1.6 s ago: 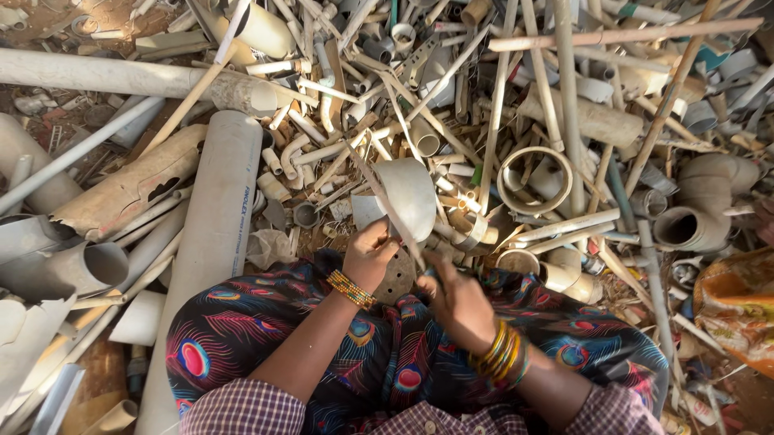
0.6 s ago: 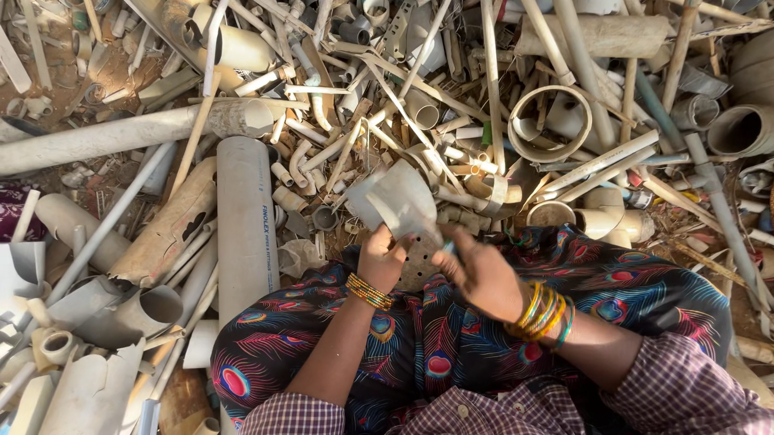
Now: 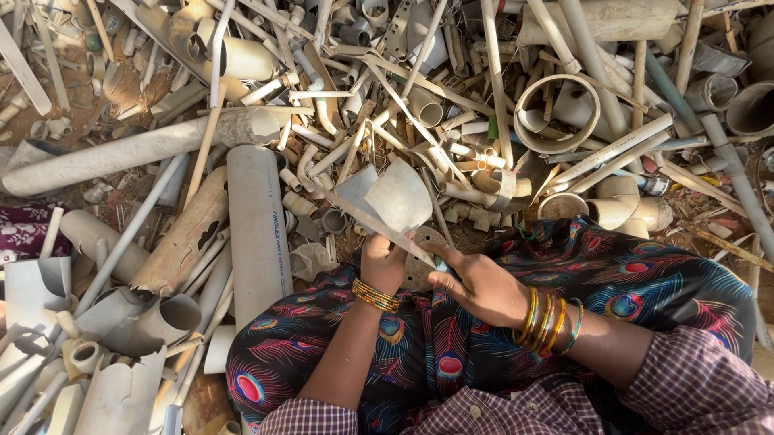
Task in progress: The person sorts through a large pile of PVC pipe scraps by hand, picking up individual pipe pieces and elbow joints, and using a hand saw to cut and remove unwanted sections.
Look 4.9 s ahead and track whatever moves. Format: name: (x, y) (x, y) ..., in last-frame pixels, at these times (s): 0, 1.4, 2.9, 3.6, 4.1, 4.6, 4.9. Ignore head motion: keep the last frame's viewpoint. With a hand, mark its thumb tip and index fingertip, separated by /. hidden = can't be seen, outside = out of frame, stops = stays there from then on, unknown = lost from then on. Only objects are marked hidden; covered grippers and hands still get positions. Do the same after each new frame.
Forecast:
long knife with blue-green handle: (393, 236) (467, 213) hidden hidden (479, 217) (538, 192) (476, 160)
short gray PVC fitting: (386, 199) (365, 197) (351, 208) hidden hidden hidden hidden
left hand: (412, 234)/(410, 228) (344, 205)/(352, 200) (345, 209)/(345, 217) unknown
right hand: (434, 272)/(431, 240) (458, 225)/(455, 200) (479, 268)/(446, 224) (402, 306)/(385, 277) (512, 251)/(507, 226) (555, 238)/(573, 221) (494, 195)/(505, 186)

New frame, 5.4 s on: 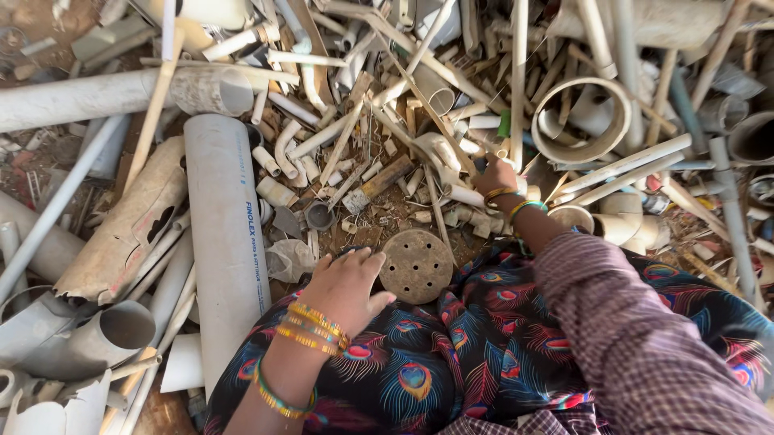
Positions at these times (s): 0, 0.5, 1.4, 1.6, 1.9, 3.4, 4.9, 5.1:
long knife with blue-green handle: (445, 123) (594, 158) (703, 141) (685, 138) (525, 216) (371, 262) (455, 230) (453, 174)
long split dirty PVC strip: (441, 69) hidden outside (239, 227) (208, 241) (387, 248) (361, 219) (349, 216)
left hand: (393, 296)/(378, 254) (365, 202)/(358, 204) (155, 205)/(158, 179) (140, 210)/(126, 192) (198, 206)/(178, 197) (301, 239)/(310, 209) (295, 227)/(292, 204) (282, 230)/(281, 205)
right hand: (474, 173)/(482, 159) (560, 281)/(571, 253) (654, 230)/(655, 228) (634, 201)/(631, 207) (505, 237)/(508, 240) (402, 314)/(408, 284) (446, 275)/(448, 243) (441, 262)/(439, 237)

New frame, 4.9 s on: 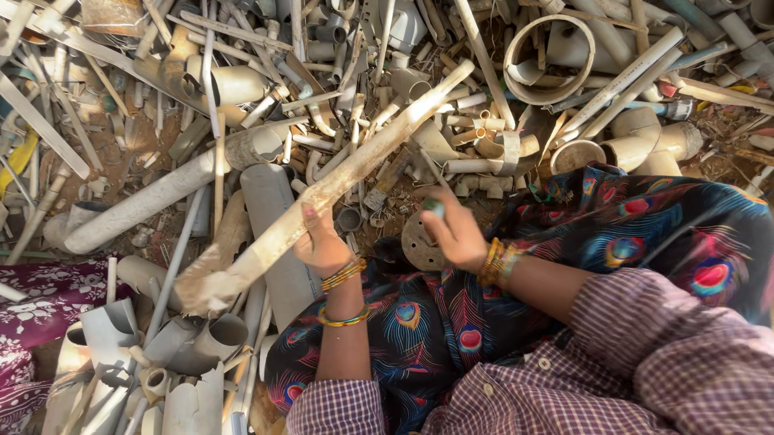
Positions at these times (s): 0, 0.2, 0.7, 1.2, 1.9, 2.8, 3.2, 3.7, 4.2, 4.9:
long knife with blue-green handle: (423, 181) (418, 142) (493, 108) (427, 141) (400, 154) (385, 169) (404, 164) (411, 200) (370, 235) (385, 222)
long split dirty PVC strip: (333, 187) (326, 189) (341, 187) (346, 203) (332, 204) (331, 217) (334, 213) (306, 218) (283, 234) (290, 240)
left hand: (308, 213)/(308, 201) (296, 215)/(297, 202) (274, 218)/(272, 204) (294, 208)/(298, 197) (306, 204)/(309, 181) (348, 215)/(349, 185) (334, 206)/(350, 183) (283, 215)/(284, 197) (267, 225)/(254, 202) (287, 223)/(273, 199)
right hand: (424, 216)/(425, 194) (428, 212)/(429, 195) (455, 165)/(469, 162) (433, 205)/(450, 178) (439, 208)/(443, 187) (430, 215)/(430, 189) (425, 209)/(435, 191) (419, 226)/(422, 215) (418, 267)/(419, 246) (425, 262)/(427, 247)

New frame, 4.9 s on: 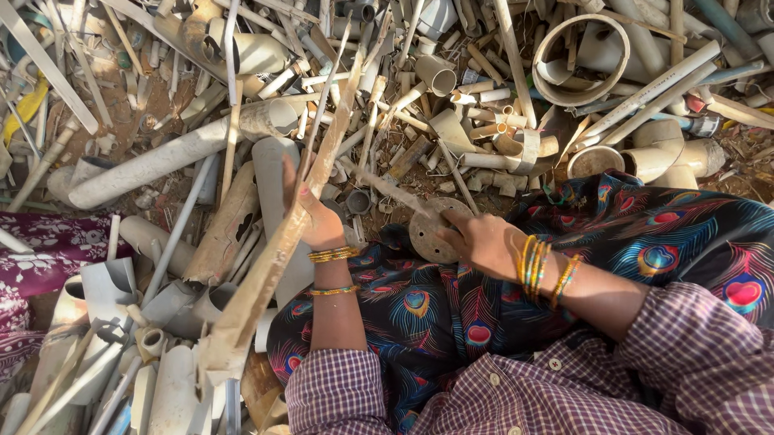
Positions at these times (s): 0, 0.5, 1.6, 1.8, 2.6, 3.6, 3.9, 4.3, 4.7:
long knife with blue-green handle: (402, 197) (396, 219) (388, 221) (384, 222) (397, 214) (390, 202) (394, 199) (410, 201) (411, 197)
long split dirty PVC strip: (302, 205) (300, 209) (298, 202) (294, 206) (292, 204) (301, 186) (300, 187) (288, 202) (282, 191)
left hand: (302, 188)/(288, 162) (301, 189)/(290, 161) (294, 185)/(291, 162) (293, 185)/(291, 161) (295, 188)/(294, 170) (280, 184)/(283, 165) (284, 183)/(281, 168) (284, 186)/(282, 170) (279, 182)/(273, 169)
right hand: (439, 242)/(442, 227) (437, 257)/(427, 208) (436, 271)/(419, 229) (438, 270)/(425, 241) (437, 260)/(419, 224) (436, 248)/(423, 210) (439, 244)/(423, 210) (447, 249)/(431, 214) (440, 242)/(423, 226)

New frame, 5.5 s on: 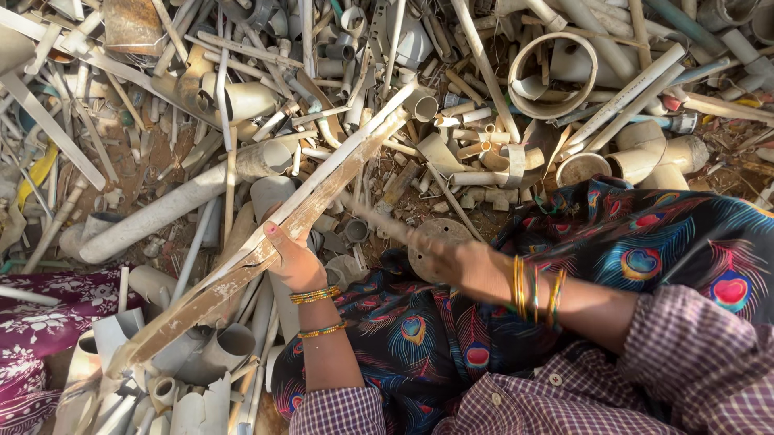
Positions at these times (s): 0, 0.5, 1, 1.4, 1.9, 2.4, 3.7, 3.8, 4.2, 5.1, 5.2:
long knife with blue-green handle: (389, 226) (380, 227) (389, 230) (391, 229) (389, 228) (396, 230) (378, 251) (369, 265) (367, 262) (376, 249) (371, 261)
long split dirty PVC strip: (269, 236) (268, 241) (273, 241) (267, 241) (265, 248) (272, 243) (284, 240) (282, 240) stops
left hand: (271, 229)/(265, 217) (267, 229)/(261, 216) (269, 228)/(262, 219) (273, 229)/(268, 218) (276, 228)/(275, 216) (272, 233)/(278, 214) (285, 226)/(290, 208) stops
right hand: (429, 260)/(417, 242) (423, 264)/(414, 229) (435, 268)/(425, 237) (428, 264)/(414, 233) (427, 260)/(412, 219) (440, 264)/(420, 245) (414, 298)/(396, 250) (428, 312)/(407, 272) (423, 307)/(402, 263) stops

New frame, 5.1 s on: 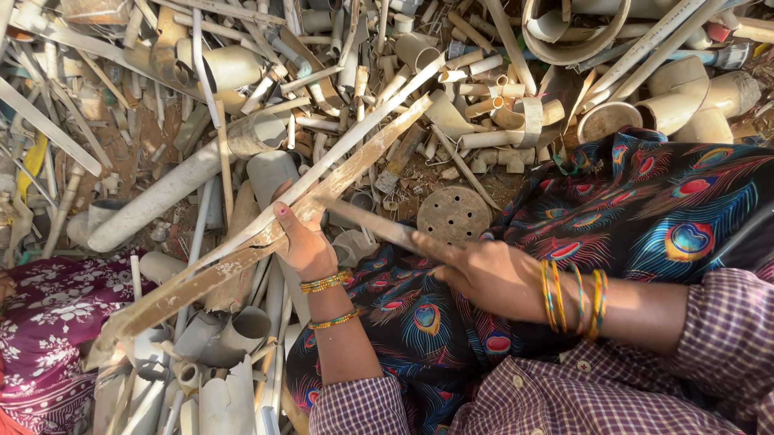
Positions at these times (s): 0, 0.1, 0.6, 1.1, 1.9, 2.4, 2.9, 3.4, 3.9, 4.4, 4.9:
long knife with blue-green handle: (382, 227) (377, 242) (387, 233) (386, 227) (409, 204) (495, 157) (461, 184) (447, 135) (442, 141) (408, 163) (440, 193)
long split dirty PVC strip: (273, 224) (275, 223) (267, 235) (267, 230) (264, 229) (254, 233) (262, 232) (304, 207) (314, 193) (293, 153) (296, 146)
left hand: (281, 207)/(289, 185) (284, 207)/(292, 186) (277, 216)/(283, 191) (275, 212)/(283, 191) (259, 224)/(268, 196) (245, 231)/(235, 226) (242, 233)/(238, 219) (285, 200)/(283, 182) (305, 194)/(327, 166) (354, 177)/(363, 147) (337, 176)/(353, 141)
right hand: (441, 288)/(412, 240) (436, 289)/(407, 242) (445, 279)/(417, 234) (449, 282)/(435, 239) (449, 244)/(428, 205) (475, 172)/(487, 126) (457, 210)/(452, 180) (469, 179)/(466, 135) (463, 183)/(466, 159) (457, 211)/(461, 184) (467, 217)/(473, 206)

